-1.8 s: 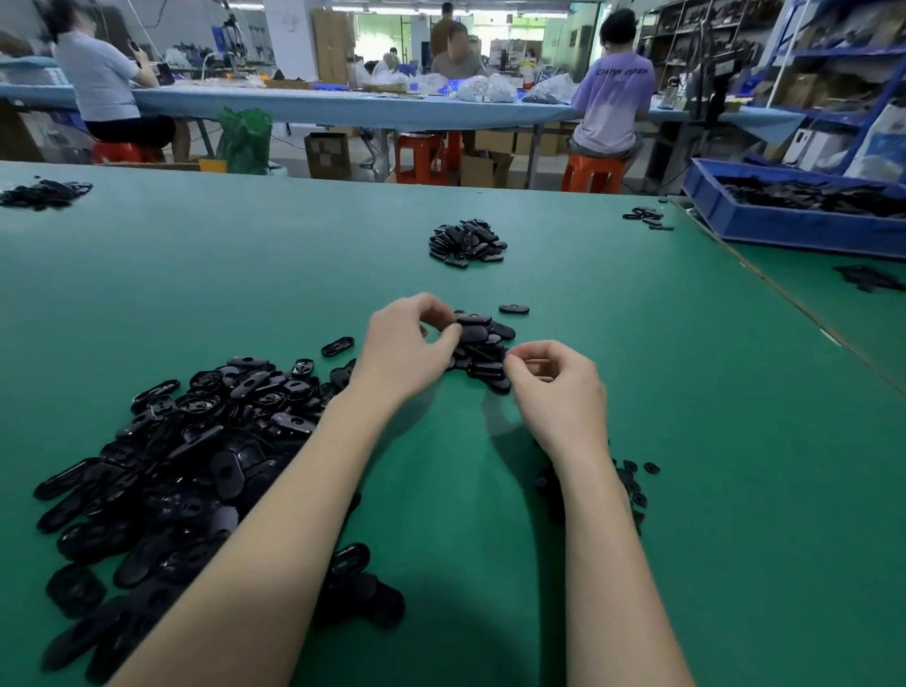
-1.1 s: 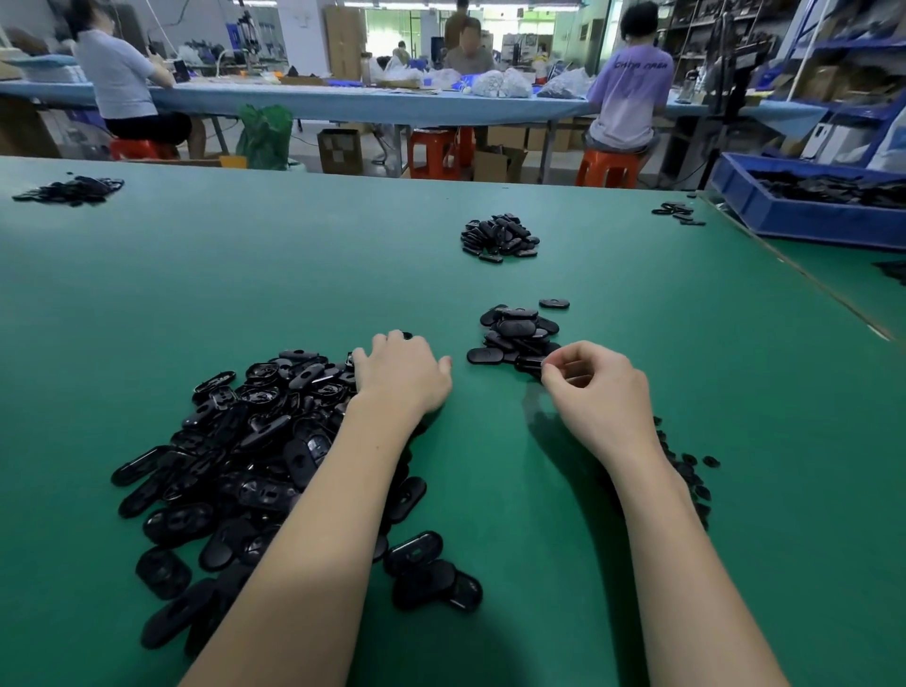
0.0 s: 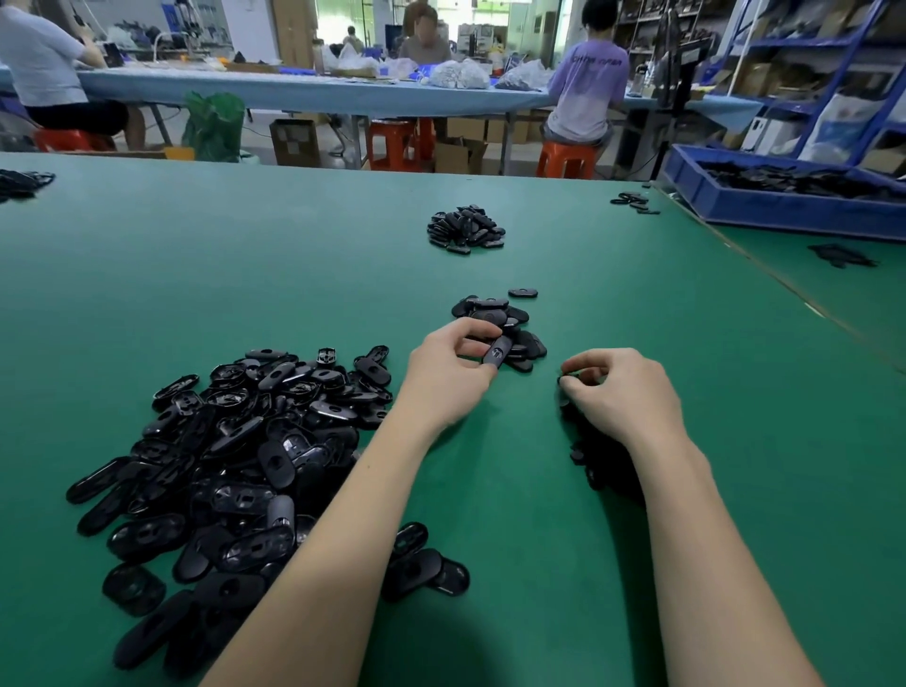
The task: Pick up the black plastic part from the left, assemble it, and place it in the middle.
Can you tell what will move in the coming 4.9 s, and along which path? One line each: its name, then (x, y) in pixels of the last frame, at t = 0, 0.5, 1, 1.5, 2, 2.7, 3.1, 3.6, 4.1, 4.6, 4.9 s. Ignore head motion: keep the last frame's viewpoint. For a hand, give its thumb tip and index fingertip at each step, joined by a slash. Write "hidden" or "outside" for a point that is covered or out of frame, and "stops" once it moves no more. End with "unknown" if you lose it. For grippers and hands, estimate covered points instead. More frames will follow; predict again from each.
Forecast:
black oval plastic part: (497, 351) (488, 347) (499, 345) (508, 347) (496, 342) (499, 344) (499, 340) (485, 364) (474, 338) (488, 318) (488, 318)
left hand: (507, 351)/(504, 335) (490, 369)/(500, 332) (491, 345)/(491, 338) (499, 351)/(502, 338) (500, 354)/(504, 341) (503, 354)/(506, 340) (502, 346)/(502, 334) (482, 362)/(479, 349) (476, 345)/(468, 331) (380, 329)/(388, 328) (370, 364)/(362, 351)
right hand: (569, 374)/(561, 370) (548, 342)/(544, 345) (514, 355)/(512, 347) (511, 347)/(520, 346) (507, 347)/(519, 351) (510, 354)/(518, 360) (504, 348)/(516, 352) (551, 339)/(551, 342) (543, 345)/(540, 349) (439, 390)/(435, 394) (429, 399)/(425, 404)

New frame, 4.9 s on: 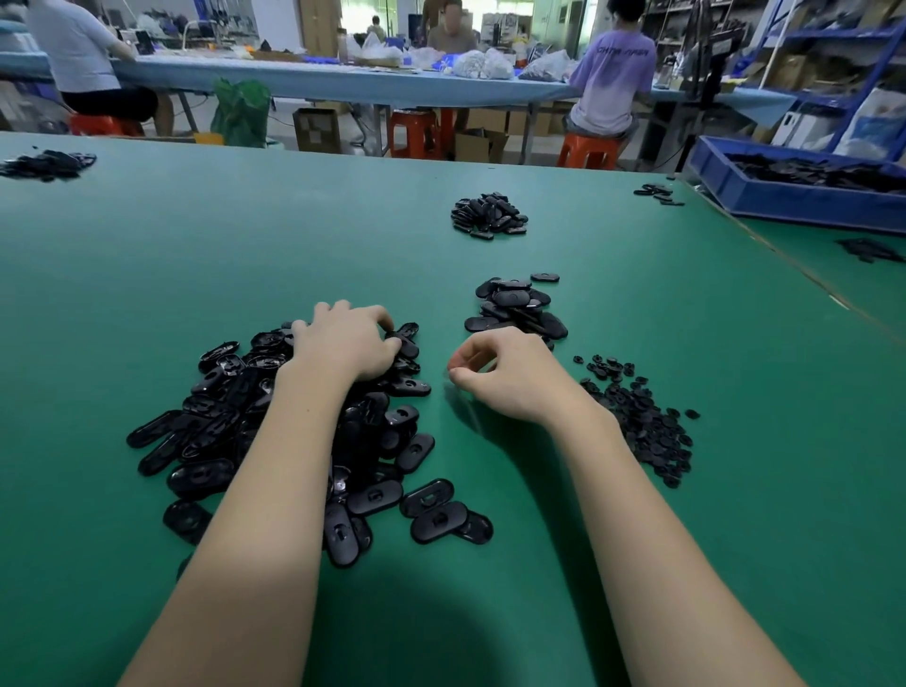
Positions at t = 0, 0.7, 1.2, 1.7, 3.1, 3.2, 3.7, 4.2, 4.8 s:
black oval plastic part: (403, 367) (440, 376) (452, 361) (535, 333) (524, 319) (524, 321) (524, 322) (512, 326) (516, 332)
left hand: (398, 337)/(390, 326) (433, 352)/(435, 343) (438, 321)/(444, 328) (516, 328)/(528, 322) (520, 329)/(526, 316) (522, 331)/(526, 316) (519, 338)/(523, 320) (514, 341)/(515, 323) (521, 346)/(518, 330)
right hand: (455, 370)/(451, 375) (446, 371)/(450, 367) (459, 368)/(468, 362) (556, 324)/(557, 329) (539, 327)/(542, 316) (537, 325)/(546, 315) (529, 320)/(546, 320) (524, 332)/(531, 335) (527, 339)/(537, 340)

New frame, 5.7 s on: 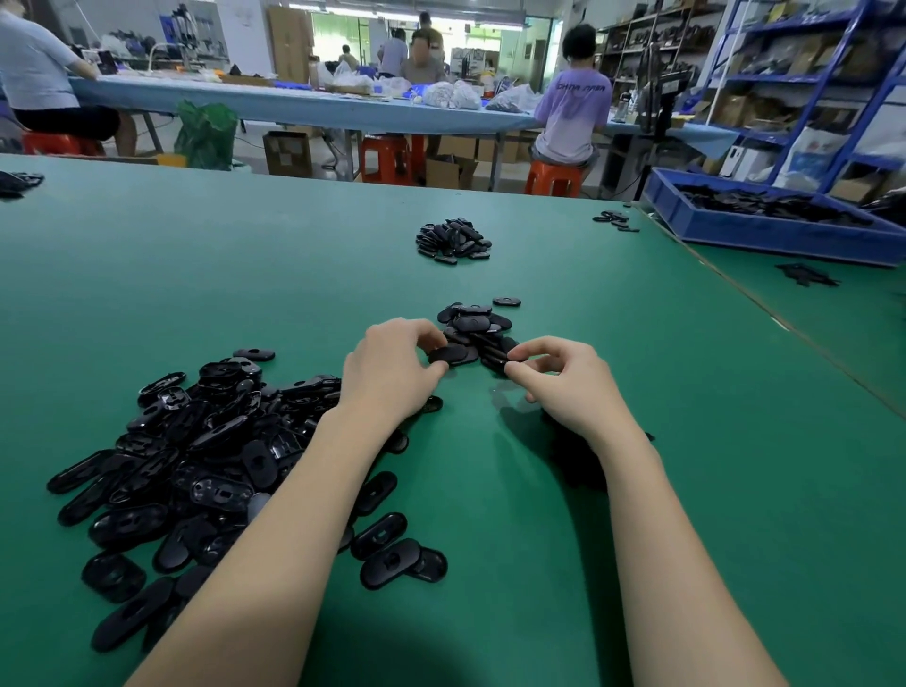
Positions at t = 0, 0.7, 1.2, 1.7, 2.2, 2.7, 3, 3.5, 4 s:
black oval plastic part: (449, 353) (467, 359) stops
black oval plastic part: (429, 405) (429, 405) (454, 362) (476, 361) (472, 360) (471, 360) (475, 360) stops
tiny black plastic insert: hidden hidden hidden (525, 413) (498, 413) (496, 373) (494, 353) hidden hidden
left hand: (443, 362)/(446, 344) (436, 371)/(446, 374) (461, 367)/(488, 355) (454, 372)/(470, 358) (454, 374)/(465, 353) (456, 376)/(463, 353) (461, 380)/(470, 354) (467, 381)/(475, 352) (478, 379)/(481, 350)
right hand: (507, 362)/(507, 360) (507, 363)/(502, 369) (555, 358)/(538, 356) (555, 407)/(554, 407) (493, 410)/(498, 401) (490, 370)/(501, 372) (491, 344)/(500, 355) (493, 361)/(497, 360) (498, 358)/(499, 355)

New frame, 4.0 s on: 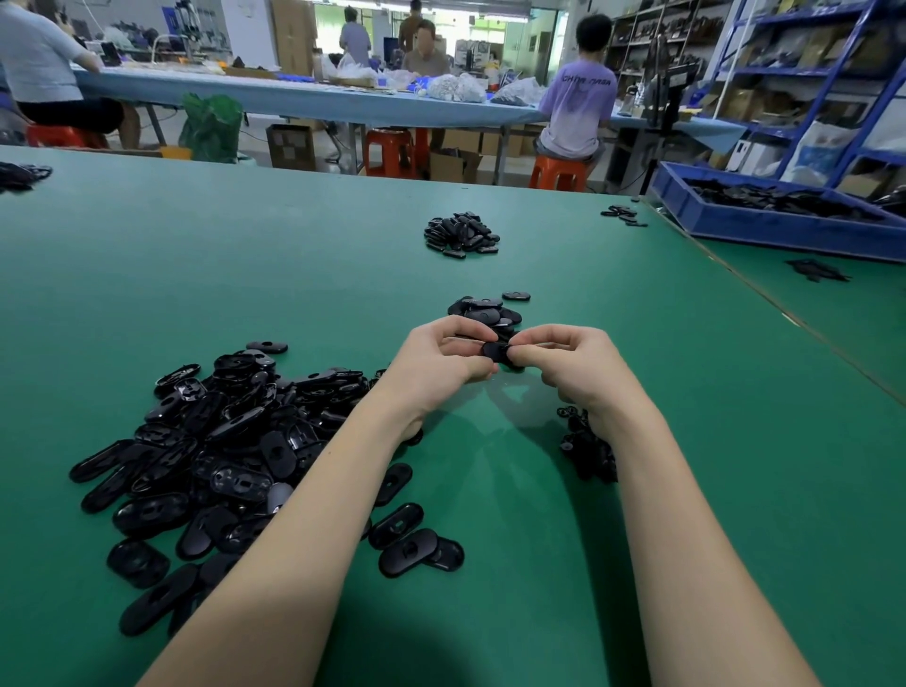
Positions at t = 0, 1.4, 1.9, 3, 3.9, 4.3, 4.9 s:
black oval plastic part: (495, 351) (489, 350) (487, 352) (486, 318) stops
black oval plastic part: hidden hidden hidden hidden (414, 372) (426, 364) (485, 368)
left hand: (491, 372)/(495, 343) (490, 361)/(488, 345) (490, 363)/(487, 348) (474, 336)/(471, 329) (411, 365)/(422, 353) (425, 359)/(437, 363) (480, 356)/(498, 345)
right hand: (511, 352)/(512, 348) (499, 357)/(509, 357) (496, 360)/(508, 362) (527, 356)/(525, 360) (413, 421)/(426, 409) (445, 393)/(453, 395) (570, 377)/(553, 363)

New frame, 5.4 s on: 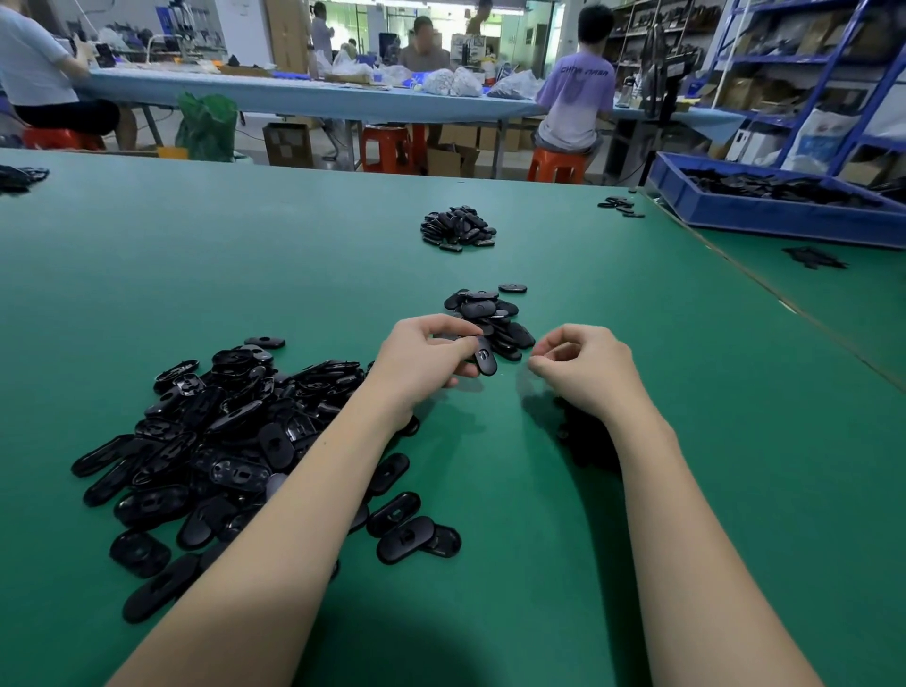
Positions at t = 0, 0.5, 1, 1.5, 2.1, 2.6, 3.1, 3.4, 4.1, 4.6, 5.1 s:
black oval plastic part: (484, 357) (486, 348) (488, 337) (490, 334) (488, 338) (482, 342) (481, 348) (481, 344) (484, 311) (480, 323) (480, 323)
black oval plastic part: hidden hidden hidden hidden hidden hidden hidden hidden hidden (414, 371) (434, 359)
left hand: (473, 340)/(482, 333) (472, 338)/(474, 331) (479, 338)/(470, 329) (489, 348)/(476, 336) (483, 355)/(489, 338) (482, 356)/(483, 342) (483, 359)/(482, 349) (475, 359)/(480, 339) (475, 314)/(474, 308) (398, 334)/(422, 340) (436, 355)/(447, 332)
right hand: (533, 360)/(536, 359) (500, 346)/(503, 347) (504, 343)/(501, 336) (503, 338)/(502, 334) (489, 348)/(506, 347) (492, 346)/(504, 351) (491, 353)/(503, 355) (491, 348)/(502, 345) (522, 336)/(522, 344) (512, 339)/(512, 346) (535, 338)/(536, 346)

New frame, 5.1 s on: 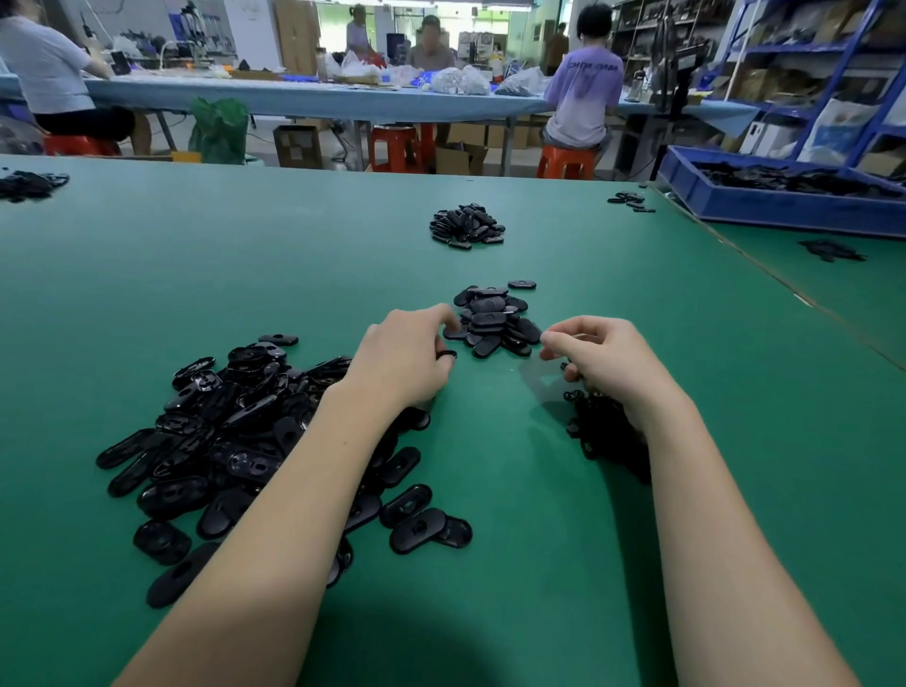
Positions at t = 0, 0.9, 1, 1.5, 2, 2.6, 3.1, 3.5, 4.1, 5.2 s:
black oval plastic part: (444, 354) (488, 325) (493, 330) (506, 331) (512, 324) (519, 326) (503, 320) (507, 327) (506, 327) (515, 313)
tiny black plastic insert: hidden (548, 371) (533, 364) (514, 339) hidden hidden hidden hidden hidden hidden
left hand: (446, 350)/(457, 328) (471, 358)/(501, 322) (485, 353)/(505, 327) (507, 345)/(507, 319) (506, 341)/(511, 316) (515, 341)/(526, 319) (510, 333)/(497, 315) (510, 339)/(512, 324) (510, 339)/(512, 324) (446, 321)/(463, 325)
right hand: (545, 333)/(545, 341) (551, 371)/(554, 373) (536, 364)/(540, 369) (518, 344)/(521, 340) (525, 333)/(526, 331) (526, 337)/(534, 326) (517, 319)/(527, 328) (518, 332)/(525, 333) (514, 335)/(532, 337) (528, 317)/(530, 308)

